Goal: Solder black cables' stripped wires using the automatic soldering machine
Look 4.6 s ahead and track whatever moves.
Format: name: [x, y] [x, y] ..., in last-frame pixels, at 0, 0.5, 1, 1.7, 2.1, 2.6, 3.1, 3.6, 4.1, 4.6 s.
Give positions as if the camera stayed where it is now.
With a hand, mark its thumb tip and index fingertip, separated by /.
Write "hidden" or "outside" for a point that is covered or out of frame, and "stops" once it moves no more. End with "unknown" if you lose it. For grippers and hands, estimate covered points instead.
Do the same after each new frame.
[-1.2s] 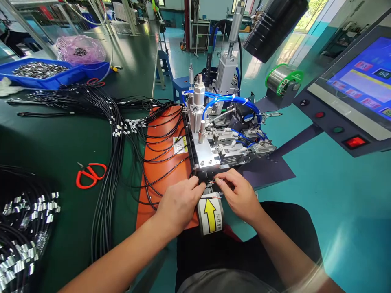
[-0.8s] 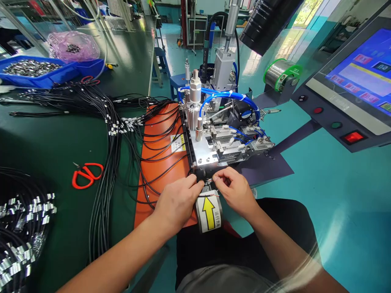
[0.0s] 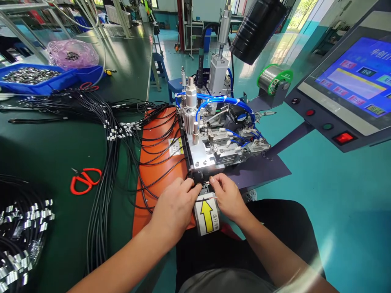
black cable with stripped wires: [145, 203] [145, 201] [146, 201] [150, 195] stops
left hand: [189, 195]/[199, 190] [185, 197]/[194, 192] [189, 216]/[197, 190] [207, 194]/[208, 196] [206, 192]/[206, 195] [206, 192]/[211, 189] [205, 193]/[208, 193] stops
right hand: [212, 178]/[212, 187] [211, 177]/[213, 188] [209, 240]/[201, 227] [216, 194]/[217, 184] [224, 190]/[222, 178] [226, 196]/[222, 185] [220, 197]/[217, 187] [221, 195]/[217, 189] [223, 196]/[217, 190] [218, 193]/[215, 195]

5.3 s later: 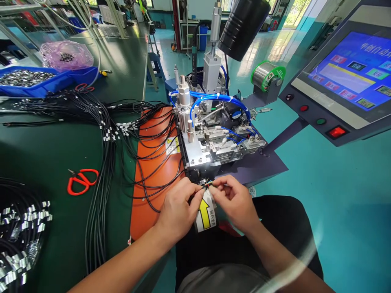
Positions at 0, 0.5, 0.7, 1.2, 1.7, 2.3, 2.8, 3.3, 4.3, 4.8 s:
left hand: [201, 192]/[202, 196] [201, 192]/[202, 196] [200, 192]/[203, 191] [192, 188]/[200, 185] [189, 186]/[199, 184] stops
right hand: [213, 187]/[213, 188] [212, 180]/[213, 188] [212, 179]/[212, 187] [209, 177]/[209, 183] [208, 176]/[208, 183] [208, 176]/[208, 183] [208, 176]/[208, 183] [208, 175]/[207, 183] [210, 180]/[209, 187] [211, 179]/[209, 186]

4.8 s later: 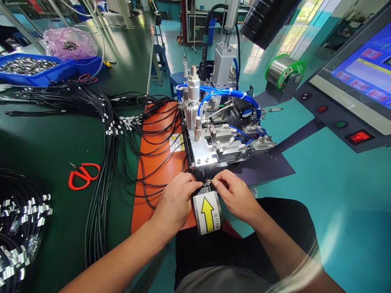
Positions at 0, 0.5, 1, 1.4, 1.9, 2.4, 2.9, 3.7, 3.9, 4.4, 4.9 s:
bunch of black cables: [109, 176] [109, 176] [109, 176] [109, 176] [109, 176] [109, 176] [109, 176] [109, 176] [109, 176] [81, 195] [129, 208]
left hand: [193, 187]/[203, 187] [193, 186]/[203, 186] [194, 187]/[203, 186] [193, 187]/[203, 187] [190, 189]/[198, 189] [192, 188]/[195, 189] [157, 144]/[159, 141] [105, 174]/[97, 175] [97, 166]/[87, 166] [100, 146]/[106, 148] [99, 191]/[119, 182]
right hand: [217, 180]/[215, 187] [217, 178]/[213, 179] [215, 178]/[213, 182] [215, 174]/[215, 181] [213, 176]/[215, 185] [213, 175]/[214, 186] [210, 226]/[209, 235] [152, 282]/[148, 283] [138, 272]/[131, 274] outside/[52, 259] [92, 249]/[118, 233]

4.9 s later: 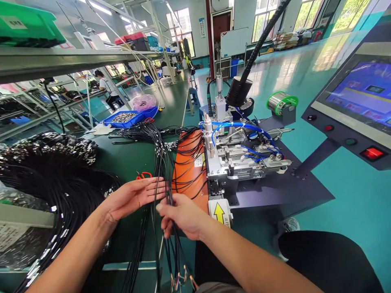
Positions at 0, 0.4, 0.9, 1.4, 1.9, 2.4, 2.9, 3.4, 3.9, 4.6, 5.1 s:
bunch of black cables: [167, 199] [168, 197] [183, 186] [185, 187] [181, 188] [182, 187] [177, 186] [178, 186] [182, 182] stops
left hand: [156, 182]/[164, 181] [156, 185]/[170, 186] [182, 190]/[192, 180] [205, 216]/[215, 210] [200, 210]/[212, 201] [194, 205]/[199, 190] [184, 206]/[201, 195] [201, 212]/[210, 208] [217, 199]/[225, 194] [220, 196]/[219, 201] [219, 196]/[219, 202]
right hand: [153, 207]/[162, 207] [154, 206]/[163, 205] [183, 194]/[188, 198] [209, 225]/[207, 227] [214, 225]/[210, 225] [201, 235]/[191, 221] [213, 211]/[208, 210] [215, 204]/[215, 206] [224, 197]/[224, 194] [236, 198]/[235, 190] [235, 195]/[231, 187]

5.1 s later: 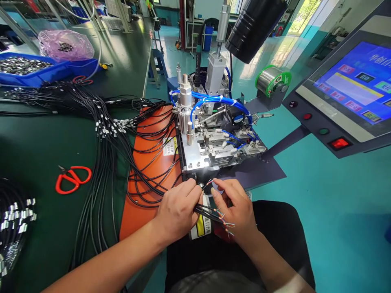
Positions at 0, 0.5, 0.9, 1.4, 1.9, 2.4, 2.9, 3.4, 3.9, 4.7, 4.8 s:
left hand: [198, 195]/[197, 202] [197, 196]/[197, 203] [191, 203]/[192, 210] [191, 200]/[190, 208] [193, 199]/[191, 207] [197, 199]/[195, 204] [197, 198]/[198, 200] [195, 200]/[201, 202] [196, 197]/[197, 199] stops
right hand: [217, 192]/[212, 182] [217, 190]/[211, 189] [217, 194]/[213, 186] [213, 199]/[208, 187] [211, 198]/[206, 192] [208, 194]/[205, 195] [213, 193]/[211, 188] [205, 193]/[208, 201] [211, 185]/[208, 192] [210, 183]/[208, 194] [209, 182]/[208, 195]

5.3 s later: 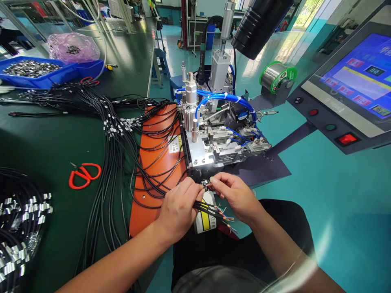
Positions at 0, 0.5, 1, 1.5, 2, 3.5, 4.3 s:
left hand: [201, 192]/[202, 193] [190, 195]/[204, 182] [186, 195]/[202, 183] [189, 192]/[200, 183] [190, 193]/[200, 185] [186, 200]/[200, 187] [191, 192]/[198, 190]
right hand: [212, 179]/[214, 189] [211, 177]/[212, 185] [211, 177]/[210, 183] [211, 177]/[210, 183] [212, 178]/[210, 184] [212, 181]/[211, 187] [213, 178]/[207, 180]

